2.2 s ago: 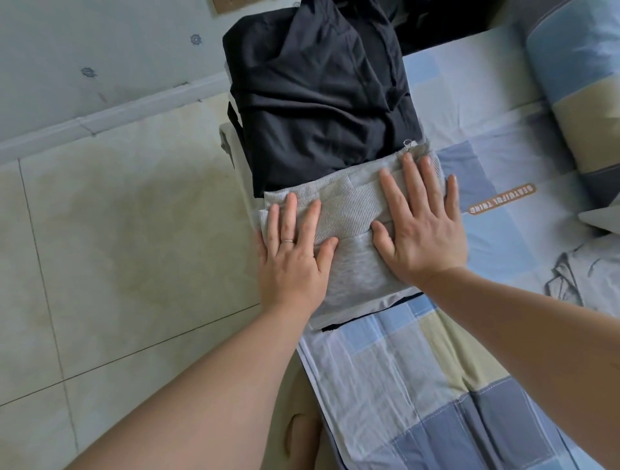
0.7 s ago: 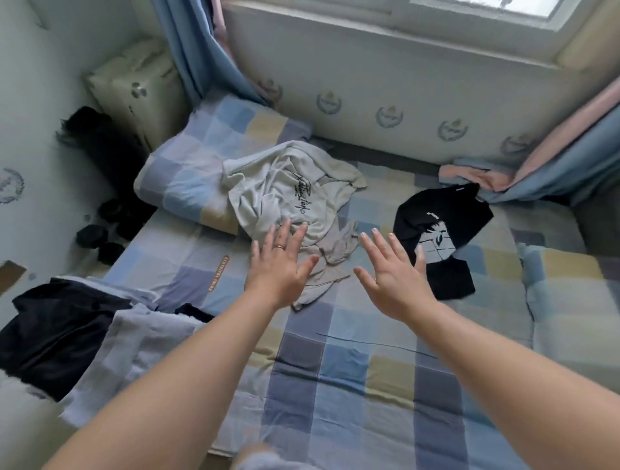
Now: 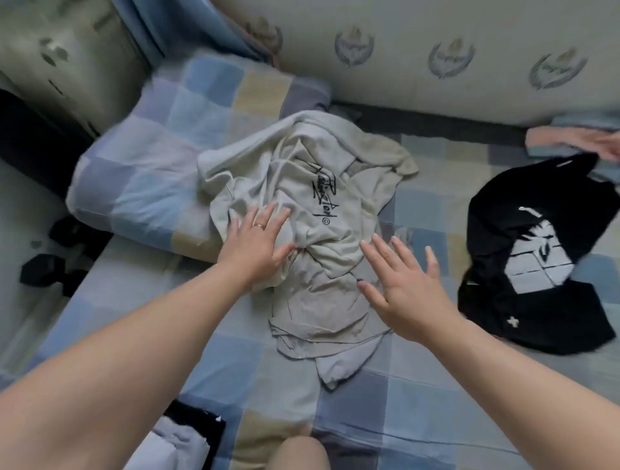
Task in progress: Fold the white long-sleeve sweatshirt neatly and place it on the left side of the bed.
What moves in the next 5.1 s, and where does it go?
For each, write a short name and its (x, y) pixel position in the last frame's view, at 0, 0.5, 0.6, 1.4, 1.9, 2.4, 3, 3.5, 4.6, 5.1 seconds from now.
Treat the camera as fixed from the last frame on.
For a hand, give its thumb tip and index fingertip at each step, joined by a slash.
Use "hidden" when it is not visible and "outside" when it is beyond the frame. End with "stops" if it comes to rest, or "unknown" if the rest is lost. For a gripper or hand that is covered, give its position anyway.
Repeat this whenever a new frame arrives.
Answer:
white long-sleeve sweatshirt: (302, 189) (308, 198) (311, 199) (361, 283) outside outside outside outside outside outside
left hand: (293, 240)/(287, 203) (267, 222)/(262, 208) (266, 221)/(263, 210) (351, 270)/(323, 271) unknown
right hand: (364, 277)/(363, 235) (282, 233)/(286, 208) (285, 232)/(286, 209) (479, 303)/(451, 284) unknown

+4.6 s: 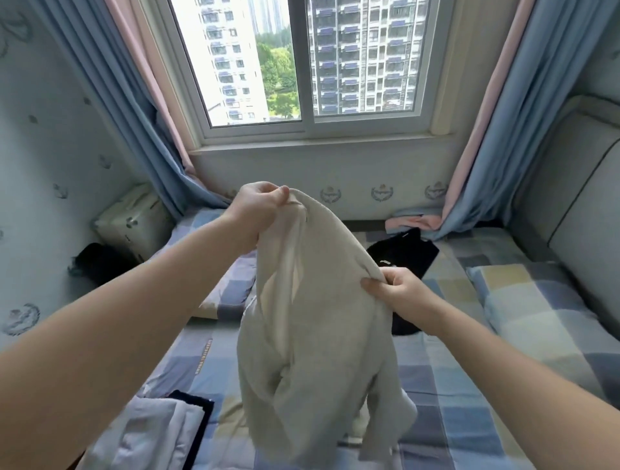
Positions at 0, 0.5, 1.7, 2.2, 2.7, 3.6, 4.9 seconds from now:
white long-sleeve sweatshirt: (320, 329) (379, 341) (345, 365) (408, 409) (401, 385) (391, 382) (419, 370)
left hand: (291, 187)/(291, 199) (379, 293)/(369, 299) (362, 209)/(359, 225) (387, 331)/(384, 338) (357, 282)/(355, 296) (365, 332)/(366, 338) (385, 331)/(364, 346)
right hand: (362, 280)/(356, 288) (379, 231)/(366, 231) (344, 331)/(346, 306) (418, 287)/(405, 300) (443, 299)/(440, 294) (416, 277)/(407, 285) (444, 251)/(432, 272)

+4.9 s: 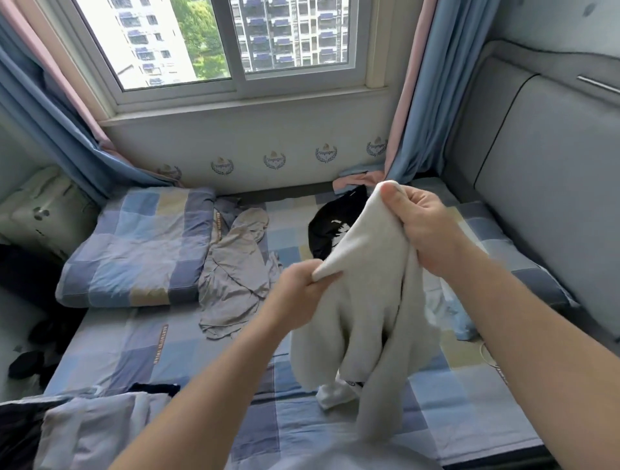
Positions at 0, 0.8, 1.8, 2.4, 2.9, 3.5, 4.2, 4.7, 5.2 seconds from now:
white long-sleeve sweatshirt: (370, 300) (279, 305) (295, 326) (323, 314) (343, 291) (286, 325) (349, 317) (288, 301) (214, 280)
left hand: (336, 273)/(317, 290) (231, 181)/(224, 203) (291, 201)/(309, 211) (306, 246)/(297, 251) (275, 212)/(280, 231) (269, 227)/(258, 227) (282, 241)/(283, 254) (203, 227)/(216, 230) (116, 188)/(136, 207)
right hand: (382, 181)/(373, 204) (334, 233)/(331, 250) (333, 270)/(342, 251) (340, 217)/(325, 223) (390, 202)/(380, 210) (302, 243)/(302, 239) (341, 234)/(343, 233) (370, 211)/(366, 213) (277, 206)/(287, 192)

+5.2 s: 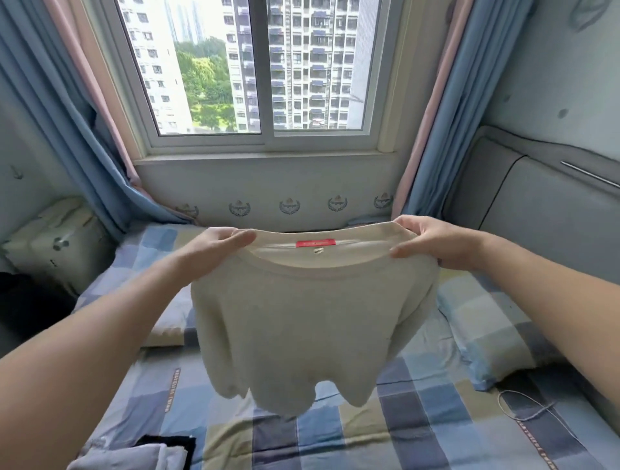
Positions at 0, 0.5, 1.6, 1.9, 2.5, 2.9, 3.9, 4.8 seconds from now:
white long-sleeve sweatshirt: (310, 320) (315, 364) (362, 412) (328, 373) (324, 390) (324, 390) (326, 425) (340, 425)
left hand: (261, 235)/(256, 250) (222, 269)/(209, 289) (261, 281)/(245, 292) (266, 285)/(259, 293) (303, 339)/(294, 322) (335, 401)/(326, 381) outside outside
right hand: (391, 258)/(383, 245) (434, 259)/(429, 265) (447, 257)/(450, 265) (366, 272)/(371, 278) (332, 337)/(339, 318) (363, 390)/(364, 369) outside (425, 469)/outside

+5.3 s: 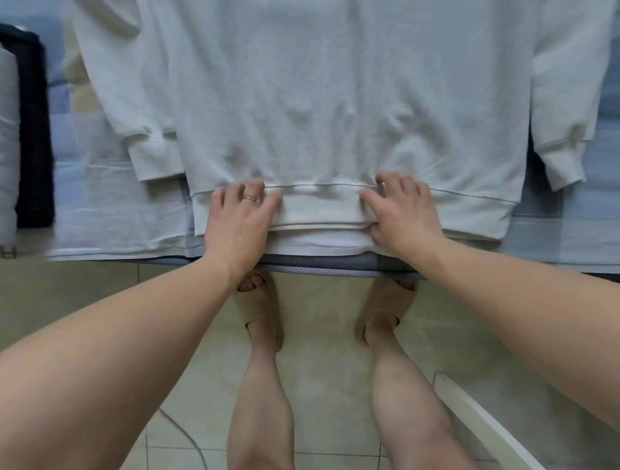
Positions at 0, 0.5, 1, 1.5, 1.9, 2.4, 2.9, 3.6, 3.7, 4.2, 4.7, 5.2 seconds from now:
white long-sleeve sweatshirt: (344, 78) (300, 56) outside outside outside outside outside outside (344, 2) (344, 2) (344, 2) outside
left hand: (241, 228)/(261, 201) (208, 207)/(190, 195) (152, 178)/(131, 170) (76, 19)/(76, 23) outside outside outside outside outside outside (520, 63)/(518, 28) (543, 64)/(537, 34)
right hand: (382, 230)/(373, 203) (287, 218)/(284, 195) (221, 182)/(217, 169) (184, 11)/(175, 8) outside outside outside outside outside outside (597, 71)/outside (573, 127)/(591, 131)

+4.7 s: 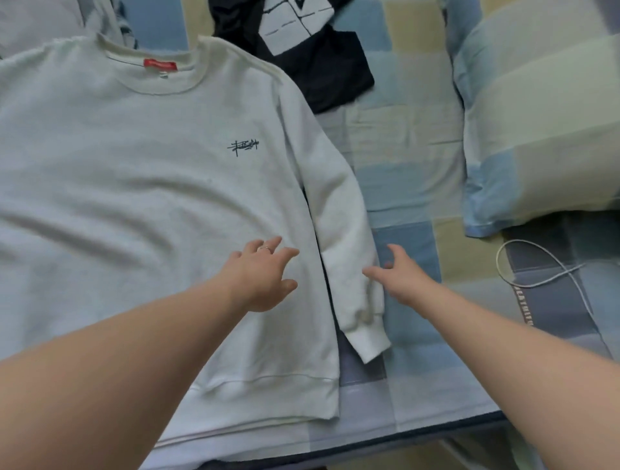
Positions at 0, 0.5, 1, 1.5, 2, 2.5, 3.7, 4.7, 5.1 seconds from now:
white long-sleeve sweatshirt: (160, 223) (177, 219) (247, 196) (299, 152) (298, 156) (314, 166) (349, 159) (351, 154) (351, 154)
left hand: (295, 277)/(296, 245) (322, 266)/(319, 239) (433, 201)/(424, 171) (460, 172)/(442, 137) (456, 142)/(410, 147) (476, 218)/(470, 210) (532, 163)/(502, 144) (526, 186)/(530, 143) (336, 259)/(337, 218)
right hand: (360, 269)/(386, 247) (372, 297)/(382, 302) (528, 174)/(538, 175) (552, 180)/(549, 168) (561, 171)/(558, 186) (563, 205)/(554, 228) outside (588, 185)/(585, 152) (405, 266)/(394, 230)

